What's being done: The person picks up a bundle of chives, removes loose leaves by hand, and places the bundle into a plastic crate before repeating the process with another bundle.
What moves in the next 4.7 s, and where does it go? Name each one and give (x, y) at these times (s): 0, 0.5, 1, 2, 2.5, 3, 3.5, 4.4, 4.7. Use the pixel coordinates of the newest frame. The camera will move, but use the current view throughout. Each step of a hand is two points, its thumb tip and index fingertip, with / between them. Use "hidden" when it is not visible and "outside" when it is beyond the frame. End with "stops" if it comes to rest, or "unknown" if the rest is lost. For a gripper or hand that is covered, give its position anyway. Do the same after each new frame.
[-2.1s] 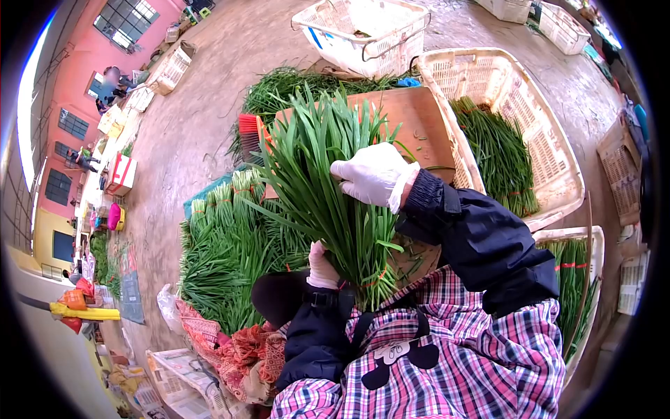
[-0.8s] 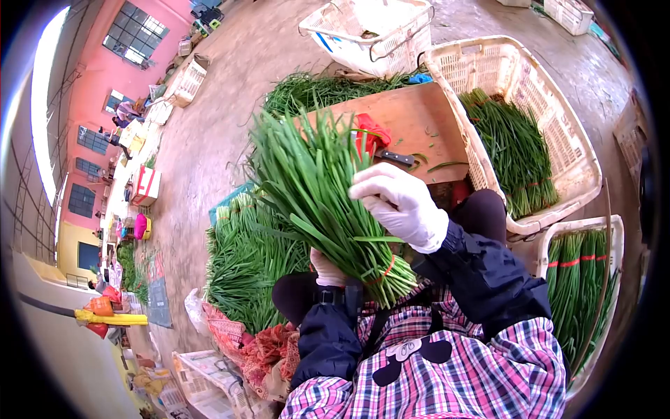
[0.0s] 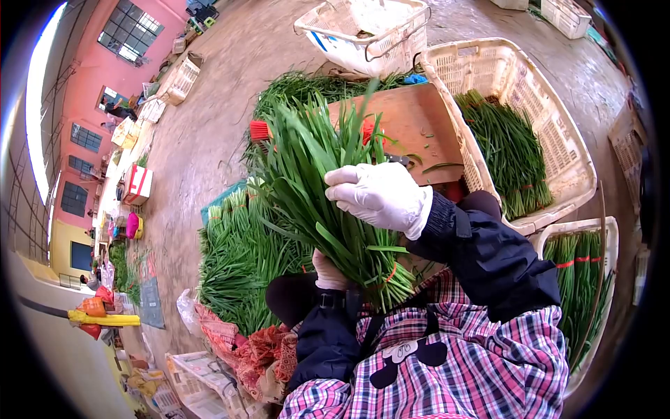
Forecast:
bundle of green chives with red band: (329, 206) (332, 204) (340, 204) (306, 188) (353, 189) (352, 197) (340, 203) stops
left hand: (318, 243)/(337, 221) (322, 245)/(340, 224) (329, 245)/(345, 233) (322, 227)/(312, 214) (344, 227)/(335, 216) (350, 228)/(343, 219) (352, 231)/(341, 222) stops
right hand: (343, 204)/(335, 195) (350, 188)/(335, 176) (349, 186)/(347, 176) (345, 243)/(360, 184) (376, 209)/(383, 182) (404, 177)/(408, 146) (350, 207)/(339, 194) (358, 206)/(360, 203) (338, 214)/(331, 206)

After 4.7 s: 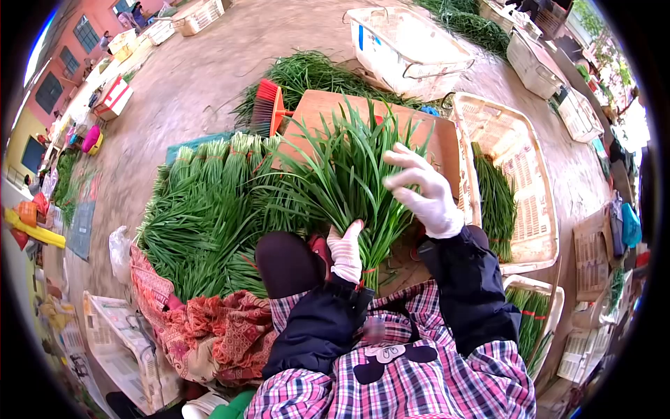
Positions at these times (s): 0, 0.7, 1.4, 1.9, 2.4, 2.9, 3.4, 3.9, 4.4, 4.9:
bundle of green chives with red band: (358, 191) (362, 183) (343, 160) (389, 191) (379, 197) (374, 185) (375, 192) (383, 193) (390, 180) (377, 197)
left hand: (359, 220)/(351, 210) (354, 222)/(345, 213) (361, 186)/(350, 182) (332, 199)/(326, 196) (352, 179)/(363, 182) (350, 199)/(362, 196) (353, 202)/(364, 200) (360, 210)/(364, 203) (375, 214)/(367, 201) (363, 215)/(359, 203)
right hand: (396, 195)/(391, 186) (405, 157)/(397, 155) (354, 243)/(381, 194) (387, 225)/(381, 211) (394, 229)/(377, 218) (389, 220)/(410, 192) (396, 216)/(408, 193) (393, 219)/(408, 202) (395, 220)/(418, 195) (405, 212)/(425, 193)

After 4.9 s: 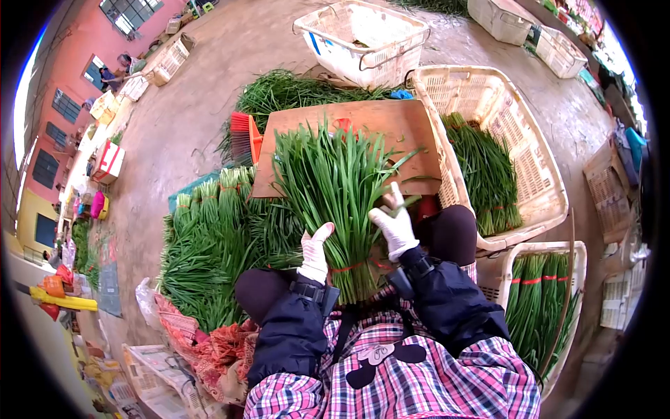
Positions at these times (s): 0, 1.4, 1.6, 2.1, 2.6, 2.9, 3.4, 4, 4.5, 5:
bundle of green chives with red band: (341, 204) (334, 202) (334, 198) (344, 197) (341, 199) (346, 201) (350, 201) (356, 194) (333, 189) (321, 198)
left hand: (331, 226)/(326, 215) (338, 229)/(332, 214) (341, 230)/(328, 216) (349, 232)/(336, 216) (347, 231)/(335, 215) (348, 232)/(337, 215) (352, 232)/(339, 216) (353, 235)/(338, 215) (337, 226)/(330, 215) (331, 226)/(323, 216)
right hand: (372, 212)/(393, 186) (362, 199)/(363, 196) (375, 187)/(375, 202) (329, 186)/(318, 186) (325, 196)/(330, 191) (331, 217)/(325, 210) (335, 219)/(330, 216) (329, 235)/(327, 227) (323, 256)/(321, 251) (387, 248)/(389, 252)

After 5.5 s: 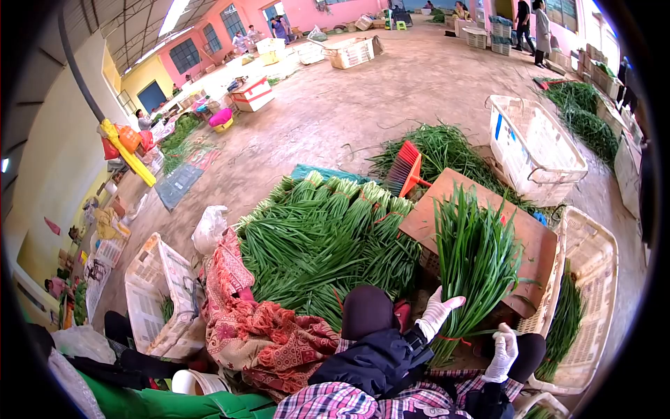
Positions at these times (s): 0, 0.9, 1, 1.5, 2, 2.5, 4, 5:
right hand: (500, 338)/(497, 338) (476, 298)/(499, 285) (478, 298)/(499, 285) (519, 301)/(542, 286) (500, 277)/(502, 264) (499, 284)/(500, 284) (490, 293)/(493, 292) (498, 282)/(496, 273)

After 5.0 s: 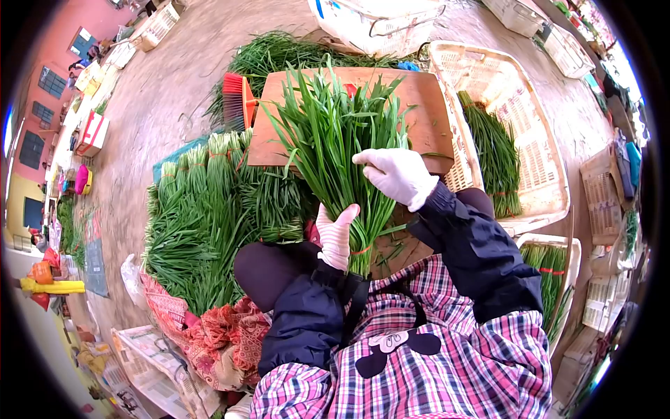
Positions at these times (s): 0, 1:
right hand: (369, 169)/(360, 160) (348, 170)/(351, 166)

